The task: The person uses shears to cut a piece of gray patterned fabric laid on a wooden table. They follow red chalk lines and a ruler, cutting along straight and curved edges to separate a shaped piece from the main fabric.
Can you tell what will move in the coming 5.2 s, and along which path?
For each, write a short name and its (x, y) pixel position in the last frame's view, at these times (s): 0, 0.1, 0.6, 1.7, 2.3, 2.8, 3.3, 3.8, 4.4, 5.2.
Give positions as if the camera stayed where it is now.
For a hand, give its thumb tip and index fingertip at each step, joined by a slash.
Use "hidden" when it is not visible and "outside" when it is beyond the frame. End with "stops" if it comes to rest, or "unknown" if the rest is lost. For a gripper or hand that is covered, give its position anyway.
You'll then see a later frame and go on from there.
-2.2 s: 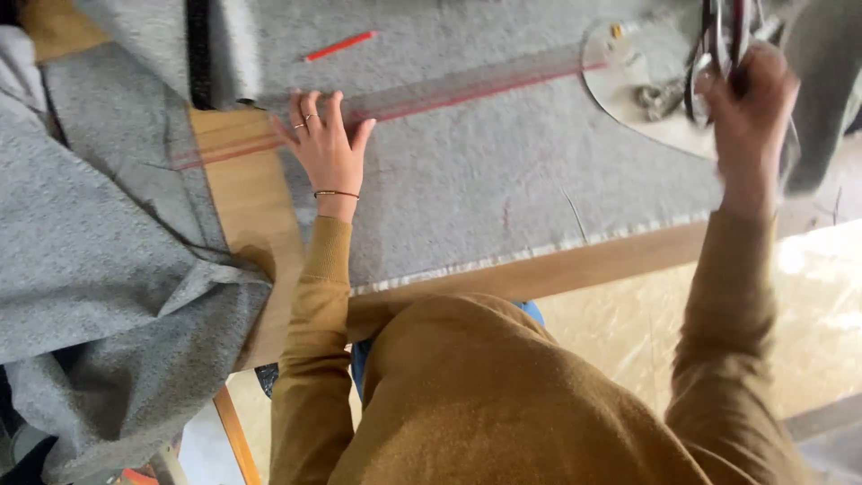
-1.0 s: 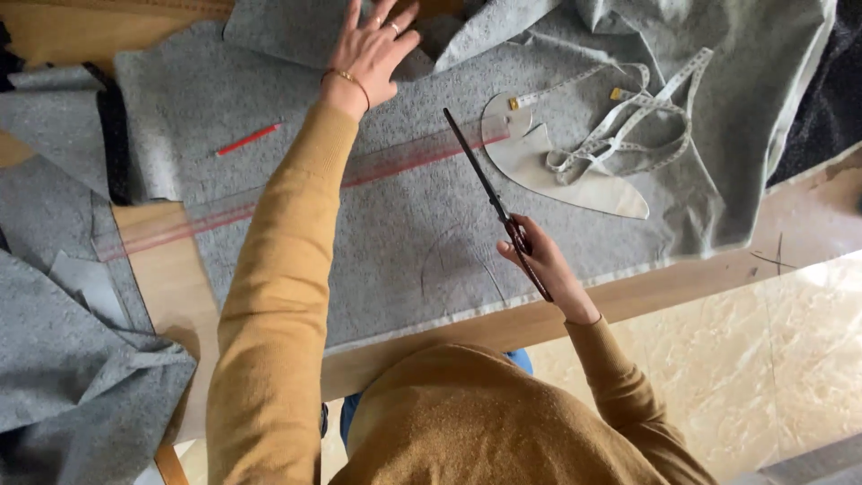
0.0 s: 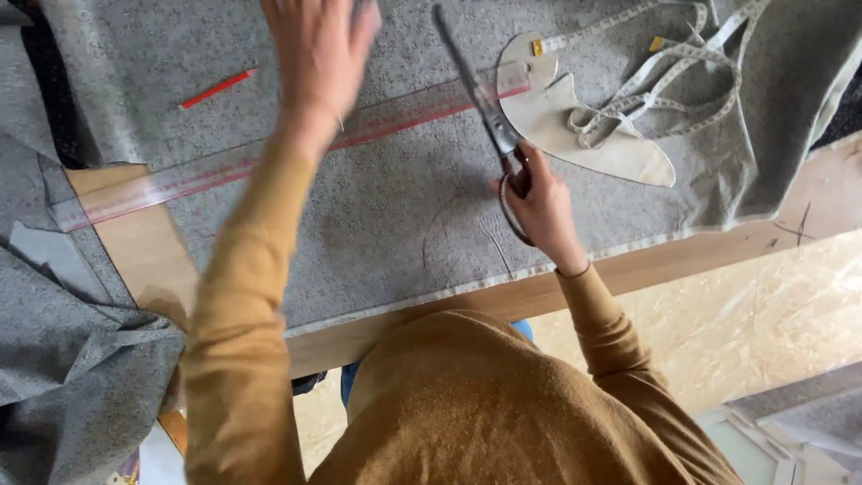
large black tailor's shears: (497, 131) (489, 139) (500, 139) (493, 143) (526, 350) (502, 364) (510, 364) (492, 349) stops
right hand: (494, 185)/(517, 146) (496, 192)/(516, 154) (507, 190)/(525, 150) (493, 193)/(521, 150) (546, 391)/(521, 368) (513, 397)/(490, 369) (520, 401)/(497, 373) (498, 387)/(483, 356) (491, 381)/(478, 356) (489, 372)/(487, 377)

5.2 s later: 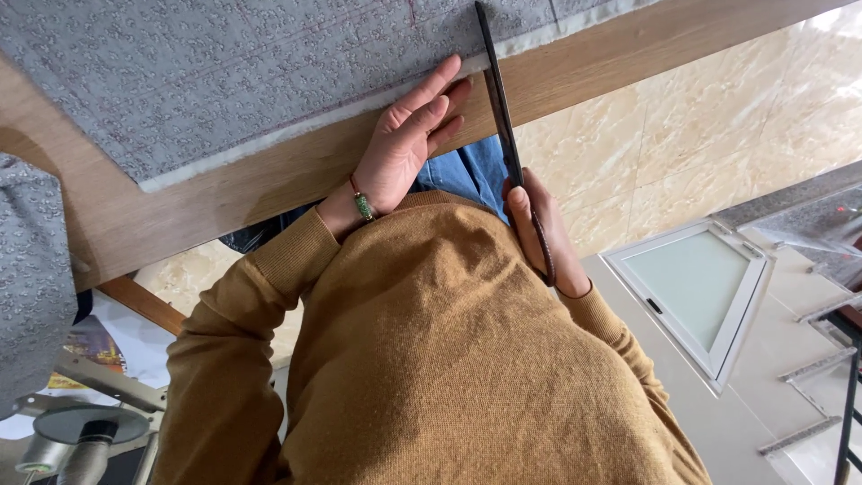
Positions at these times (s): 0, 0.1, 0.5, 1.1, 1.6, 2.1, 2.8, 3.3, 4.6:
large black tailor's shears: (512, 155) (510, 153) (512, 152) (517, 154) (615, 78) (608, 3) (573, 18) (566, 23) (472, 54)
gray patterned fabric with chalk lines: (303, 54) (303, 54) (303, 54) (303, 54) (303, 54) outside outside outside outside
left hand: (444, 107)/(455, 63) (444, 106)/(455, 63) (442, 107)/(454, 63) (444, 101)/(459, 60) (471, 95)/(481, 82) (469, 65)/(491, 71) (472, 65)/(491, 66) (470, 68)/(491, 72) (368, 101)/(396, 105)
right hand: (518, 192)/(507, 203) (517, 193)/(509, 206) (521, 195)/(503, 200) (532, 195)/(512, 205) (663, 102)/(632, 115) (681, 1)/(622, 21) (646, 14)/(594, 33) (619, 30)/(621, 33) (515, 69)/(524, 63)

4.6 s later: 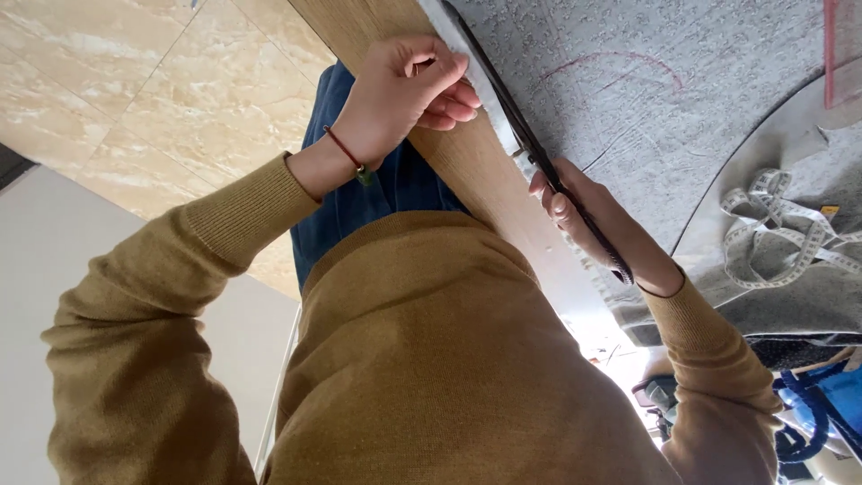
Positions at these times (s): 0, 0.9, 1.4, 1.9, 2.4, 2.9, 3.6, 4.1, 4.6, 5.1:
large black tailor's shears: (535, 148) (513, 116) (502, 89) (489, 68) (471, 37) outside outside outside outside outside
gray patterned fabric with chalk lines: (646, 115) (637, 102) (631, 80) (626, 65) (632, 50) outside stops
thin white-edged fabric strip: (485, 92) (469, 73) (458, 58) (452, 47) (431, 20) outside outside outside outside outside
left hand: (467, 54)/(469, 88) (463, 59)/(459, 88) (464, 60)/(458, 91) (466, 63)/(463, 88) (460, 68)/(459, 92) outside outside outside outside outside
right hand: (554, 199)/(532, 193) (525, 157)/(509, 163) (507, 129)/(500, 142) (490, 85)/(493, 124) (474, 48)/(477, 97) (444, 10)/(459, 72) outside/(455, 51) outside/(423, 12) outside outside

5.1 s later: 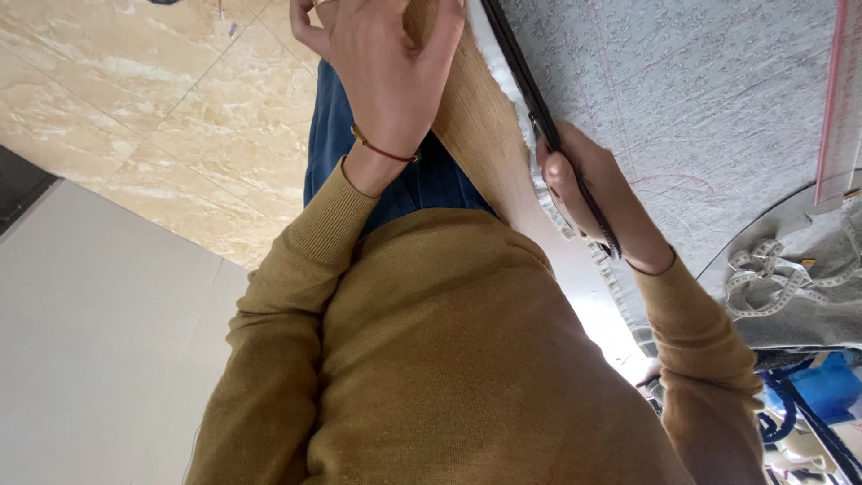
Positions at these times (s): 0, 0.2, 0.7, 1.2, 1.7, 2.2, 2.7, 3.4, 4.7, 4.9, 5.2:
large black tailor's shears: (544, 121) (586, 156) (617, 212) (604, 263) (554, 317) (578, 322) (627, 281) (646, 269) stops
gray patterned fabric with chalk lines: (680, 121) (680, 121) (680, 121) (680, 121) (680, 121) (610, 169) (673, 222) (676, 219) (677, 227) stops
thin white-edged fabric strip: (517, 108) (504, 97) (366, 43) outside outside outside outside hidden hidden hidden hidden
left hand: outside/(425, 15) (459, 42)/outside (224, 39)/(224, 62) outside (550, 196)/(578, 196) (593, 197)/(603, 206) (595, 203)/(600, 214) (599, 208)/(606, 215) stops
right hand: (552, 166)/(542, 173) (595, 217)/(561, 211) (609, 272)/(561, 246) (589, 315)/(551, 280) (551, 358)/(517, 318) (586, 358)/(545, 324) (641, 315)/(604, 293) (685, 309)/(623, 286) (662, 305)/(630, 295) (657, 300)/(634, 296) (656, 300)/(635, 298)

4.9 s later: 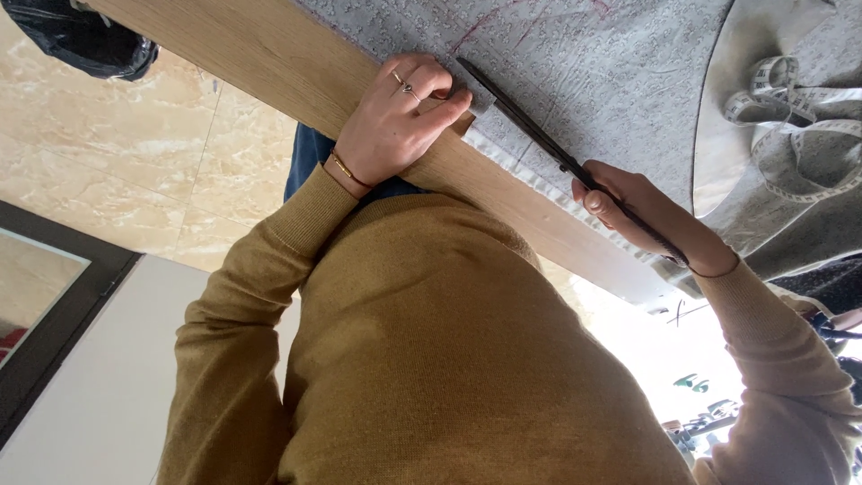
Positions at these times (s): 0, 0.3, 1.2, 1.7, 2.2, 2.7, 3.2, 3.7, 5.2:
large black tailor's shears: (567, 162) (569, 162) (485, 224) (377, 173) (372, 164) (362, 193) (381, 164) stops
gray patterned fabric with chalk lines: (586, 88) (580, 91) (558, 82) outside outside outside outside outside outside
left hand: (458, 93)/(464, 96) (458, 92)/(462, 98) (442, 82)/(433, 83) (407, 64)/(394, 63) (408, 63)/(394, 61) (410, 65)/(397, 61) (408, 67)/(396, 69) stops
right hand: (588, 197)/(581, 207) (589, 197)/(585, 209) (498, 276)/(459, 269) (349, 217)/(324, 194) (336, 195)/(321, 180) (338, 237)/(316, 203) (350, 204)/(332, 181) (341, 191)/(333, 179) (346, 181)/(330, 200)

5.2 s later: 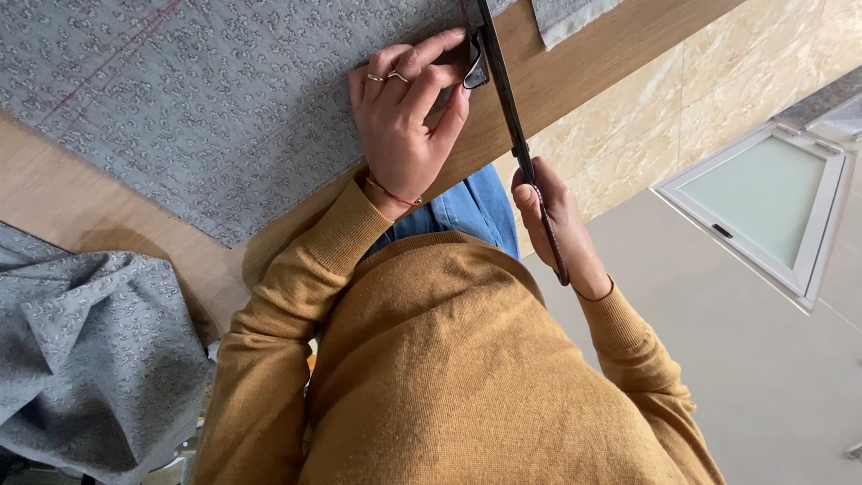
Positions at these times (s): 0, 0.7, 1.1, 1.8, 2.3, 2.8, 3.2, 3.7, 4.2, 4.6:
large black tailor's shears: (519, 141) (504, 138) (482, 121) (443, 102) (434, 81) (424, 85) (440, 80) (429, 79) (417, 75) (427, 44)
gray patterned fabric with chalk lines: (263, 92) (231, 71) outside outside outside outside outside outside stops
left hand: (464, 78)/(459, 88) (439, 60)/(427, 72) (388, 5)/outside outside outside outside outside outside outside outside
right hand: (519, 187)/(522, 199) (507, 177)/(499, 193) (483, 165)/(463, 181) (435, 139)/(404, 157) (421, 122)/(388, 148) (414, 124)/(378, 143) (428, 128)/(393, 141) (412, 117)/(389, 146) (404, 109)/(371, 142) (408, 80)/(374, 119)

